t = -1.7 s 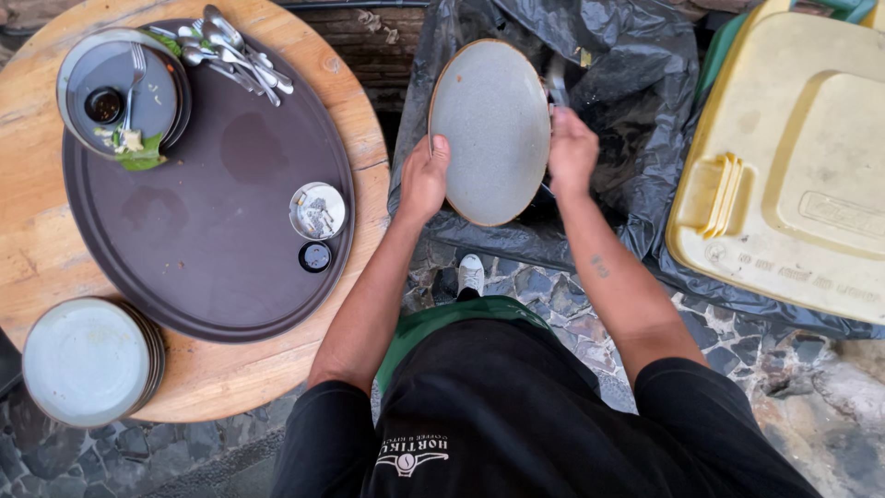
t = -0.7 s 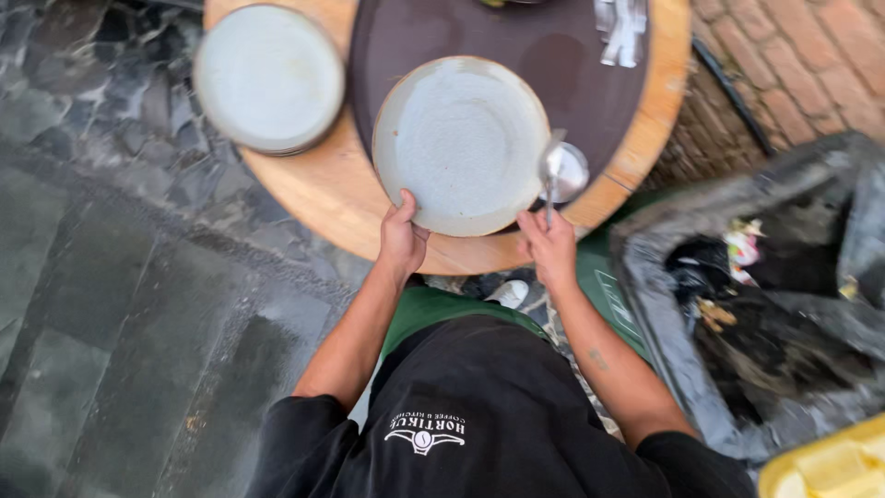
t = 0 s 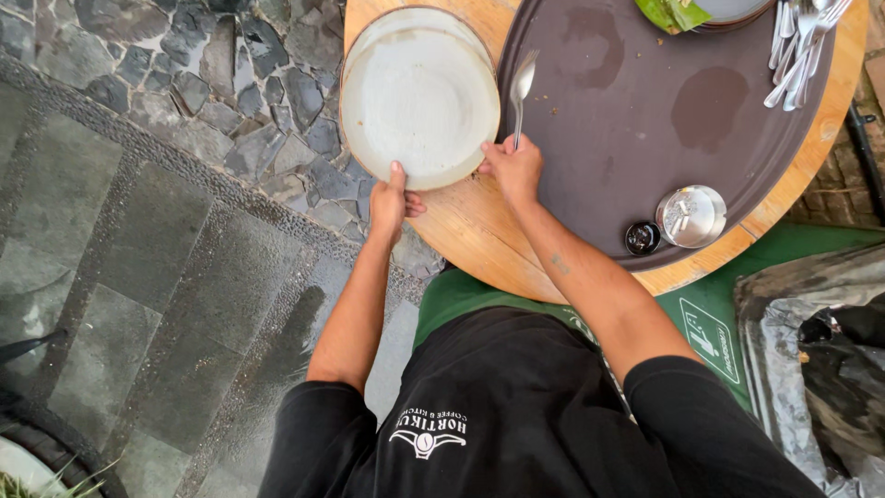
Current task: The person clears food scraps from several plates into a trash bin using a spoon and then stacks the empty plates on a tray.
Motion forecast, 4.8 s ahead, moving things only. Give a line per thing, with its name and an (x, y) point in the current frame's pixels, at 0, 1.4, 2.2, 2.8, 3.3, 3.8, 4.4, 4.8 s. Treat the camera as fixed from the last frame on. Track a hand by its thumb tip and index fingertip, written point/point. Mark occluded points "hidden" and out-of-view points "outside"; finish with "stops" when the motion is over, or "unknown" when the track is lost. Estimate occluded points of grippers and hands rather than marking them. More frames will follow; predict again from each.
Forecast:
large pale speckled plate: (420, 108) (374, 142) stops
metal spoon: (520, 94) (798, 111) (817, 69) (714, 215) (700, 325) (686, 320) (686, 313) (709, 316)
small blue-grey plate: hidden outside (668, 49) (585, 178) (565, 194) stops
large pale speckled plate: hidden outside outside (737, 174) (758, 327) stops
small black sauce cup: hidden outside (716, 23) (608, 198) (599, 243) (602, 239) (626, 330) (592, 319)
metal fork: hidden outside (732, 42) (628, 200) (611, 230) stops
smooth banana leaf piece: hidden (700, 54) (682, 100) (595, 264) (603, 321) stops
left hand: (396, 163)/(413, 187) outside (646, 38)/(631, 33) (552, 204)/(546, 192) (580, 272)/(566, 228) (609, 278)/(613, 224) (646, 376)/(671, 334) (619, 367)/(634, 328)
right hand: (486, 144)/(505, 155) (754, 118)/(759, 111) (761, 77)/(761, 100) (670, 225)/(668, 241) (671, 345)/(677, 347) (660, 349)/(671, 331) (663, 335)/(667, 337) (679, 344)/(682, 348)

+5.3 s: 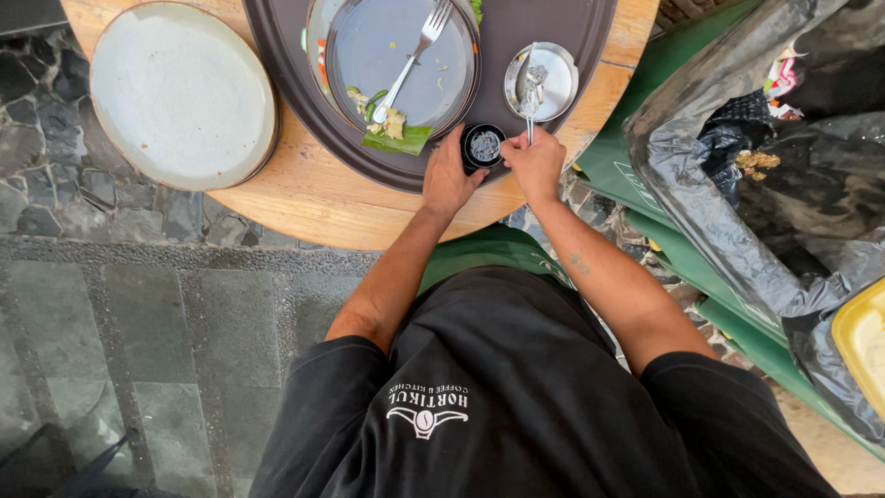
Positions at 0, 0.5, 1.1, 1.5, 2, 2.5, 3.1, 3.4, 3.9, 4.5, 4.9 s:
metal spoon: (527, 94) (525, 92) (462, 50) (334, 23) outside outside outside (467, 39) (521, 42) (843, 154) (734, 194)
small blue-grey plate: (401, 58) (401, 58) (401, 58) (401, 58) (401, 58) (401, 58) (396, 51) (402, 62) (434, 61) (671, 97) (734, 120)
small black sauce cup: (483, 145) (473, 141) (428, 139) stops
metal fork: (412, 59) (412, 59) (412, 59) (390, 26) outside outside outside stops
smooth banana leaf piece: (397, 140) (397, 140) (334, 105) (326, 100) (341, 81) (319, 35) (358, 110) stops
left hand: (485, 174)/(459, 122) (472, 171)/(446, 127) (378, 144)/(377, 144) (350, 144)/(350, 145) (321, 74)/(311, 59) (308, 45)/(291, 31) (310, 24)/(300, 21) (316, 56)/(308, 53) (337, 62)/(331, 56) (619, 111)/(653, 71) (750, 121)/(756, 106)
right hand: (506, 143)/(520, 153) (499, 136)/(521, 154) (438, 77)/(462, 92) (365, 49)/(362, 36) outside outside (443, 40)/(451, 52) (440, 78)/(451, 87) (484, 89)/(491, 92) (786, 187)/(799, 173) (725, 249)/(743, 226)

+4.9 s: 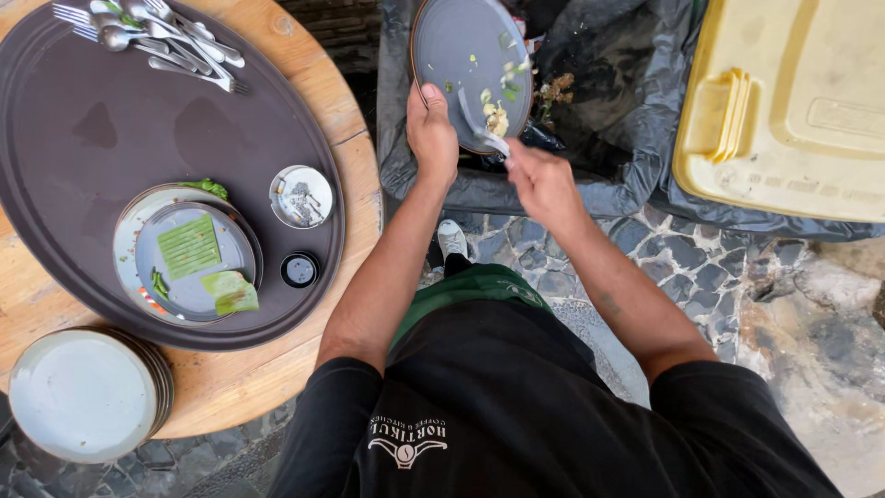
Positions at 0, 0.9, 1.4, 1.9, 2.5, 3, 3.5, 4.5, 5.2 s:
metal spoon: (480, 127) (473, 102) (336, 149) (239, 198) (228, 200) (238, 201) (247, 181) (473, 128) (605, 112)
small blue-grey plate: (472, 72) (454, 75) (173, 217) outside (23, 312) (16, 287) stops
small blue-grey plate: (195, 260) (195, 260) (195, 260) (195, 260) (195, 260) (195, 260) (211, 245) (350, 141) (528, 95)
smooth banana leaf piece: (230, 292) (230, 292) (230, 292) (230, 292) (230, 292) (230, 292) (247, 272) (370, 200) (536, 131)
ridged square banana leaf: (188, 245) (188, 245) (188, 245) (188, 245) (188, 245) (188, 245) (204, 233) (351, 122) (538, 76)
left hand: (426, 84)/(432, 69) (406, 93)/(404, 80) (121, 297)/(125, 274) outside (2, 356)/(30, 349) outside (166, 278)/(150, 268) (318, 207)/(331, 172) (492, 125)/(493, 109)
right hand: (518, 164)/(511, 139) (508, 134)/(505, 120) (355, 181)/(369, 192) (249, 234)/(270, 237) (238, 241)/(252, 237) (249, 237)/(265, 233) (259, 221)/(274, 219) (426, 165)/(443, 173) (597, 148)/(606, 156)

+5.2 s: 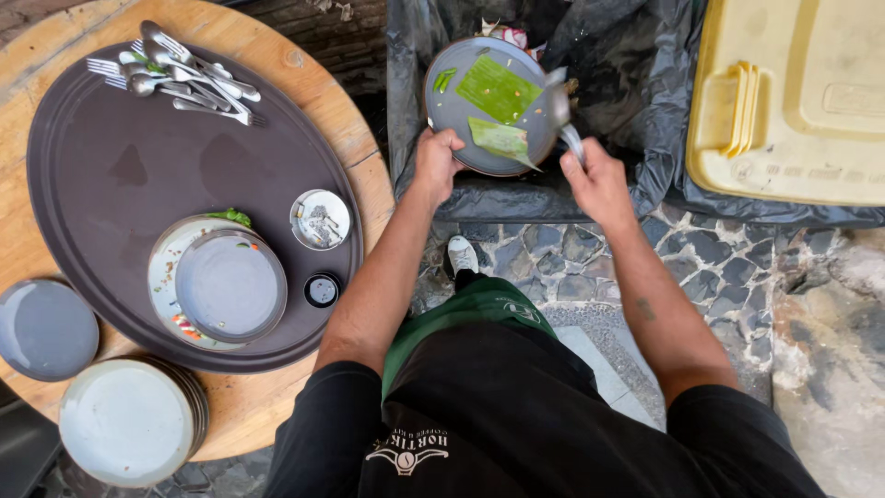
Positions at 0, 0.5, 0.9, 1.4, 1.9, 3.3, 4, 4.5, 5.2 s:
metal spoon: (563, 118) (545, 83) (541, 79) (529, 72) (551, 60) (279, 247) (303, 224) (351, 210) (541, 94)
small blue-grey plate: (491, 107) (495, 121) (487, 108) (496, 113) (449, 117) (84, 312) (50, 339) stops
small blue-grey plate: (230, 284) (230, 284) (230, 284) (230, 284) (230, 284) (230, 284) (240, 260) (263, 248) (434, 137)
ridged square banana leaf: (498, 87) (578, 65) (563, 80) (563, 80) hidden hidden hidden hidden hidden
left hand: (458, 140)/(459, 124) (454, 137)/(461, 133) (460, 132)/(464, 118) (465, 127)/(472, 106) (407, 167)/(407, 148) (86, 345)/(93, 341) (83, 349)/(67, 348) (289, 303)/(287, 292) (434, 205)/(419, 178)
right hand: (559, 155)/(571, 162) (555, 102)/(556, 113) (541, 96)/(537, 109) (539, 91)/(537, 102) (553, 98)/(546, 120) (296, 269)/(308, 279) (299, 254)/(313, 252) (337, 253)/(353, 252) (555, 115)/(561, 131)

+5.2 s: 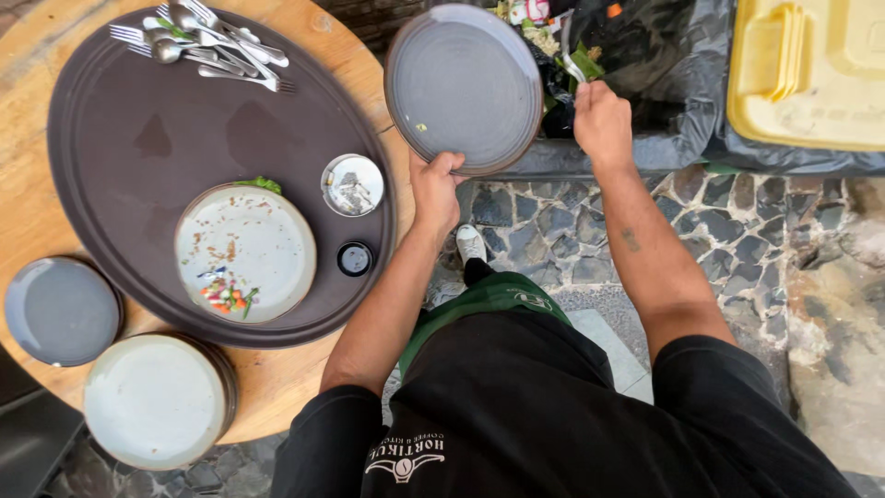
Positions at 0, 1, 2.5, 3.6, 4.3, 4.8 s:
metal spoon: (568, 55) (262, 270) (300, 192) (391, 162) (536, 64) (542, 63)
small blue-grey plate: (463, 90) (12, 351) outside stops
large pale speckled plate: (245, 255) (245, 255) (248, 241) (342, 130) (475, 57) (466, 39)
left hand: (457, 162)/(442, 136) (26, 381)/(14, 373) (76, 339)/(79, 342) (334, 225)/(326, 206) (448, 127)/(445, 87) (449, 108)/(439, 65)
right hand: (581, 77)/(585, 95) (284, 279)/(298, 287) (303, 226)/(311, 222) (401, 193)/(411, 179) (543, 93)/(538, 75) (544, 90)/(541, 80)

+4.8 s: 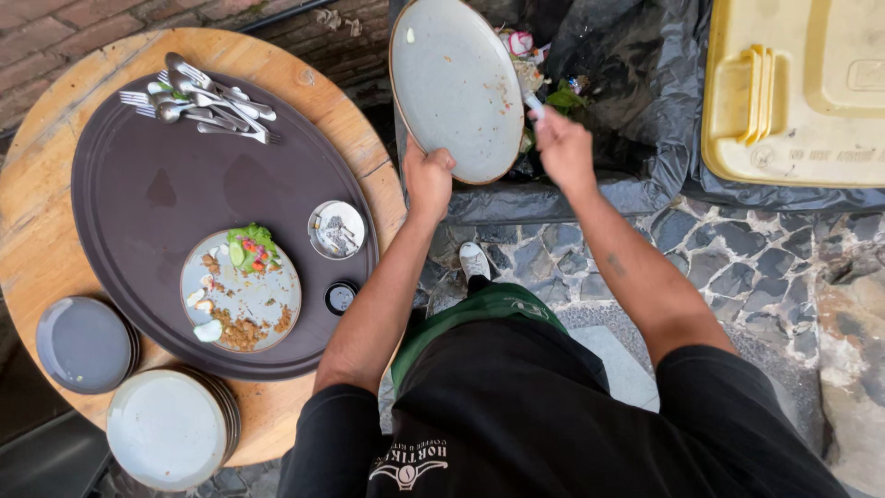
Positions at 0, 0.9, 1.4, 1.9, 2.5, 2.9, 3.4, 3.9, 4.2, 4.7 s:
metal spoon: (531, 100) (454, 108) (451, 69) (480, 146) (538, 102) (498, 131) (234, 315) (192, 372) (177, 369) (245, 325)
large pale speckled plate: (456, 90) (464, 92) (467, 99) (459, 88) (440, 93) (392, 157) (224, 389) (178, 445) (159, 443) (160, 449)
left hand: (445, 154)/(433, 116) (437, 155)/(438, 125) (440, 158)/(437, 124) (438, 149)/(431, 114) (421, 151)/(417, 120) (374, 242)/(365, 211) (264, 445)/(246, 431) (218, 480)/(210, 470) (195, 481)/(213, 474) outside
right hand: (535, 124)/(532, 114) (493, 133)/(486, 118) (481, 95)/(476, 84) (510, 171)/(504, 161) (553, 127)/(556, 132) (507, 160)/(502, 175) (259, 341)/(269, 334) (206, 397)/(210, 384) (197, 395)/(199, 382) (252, 348)/(269, 346)

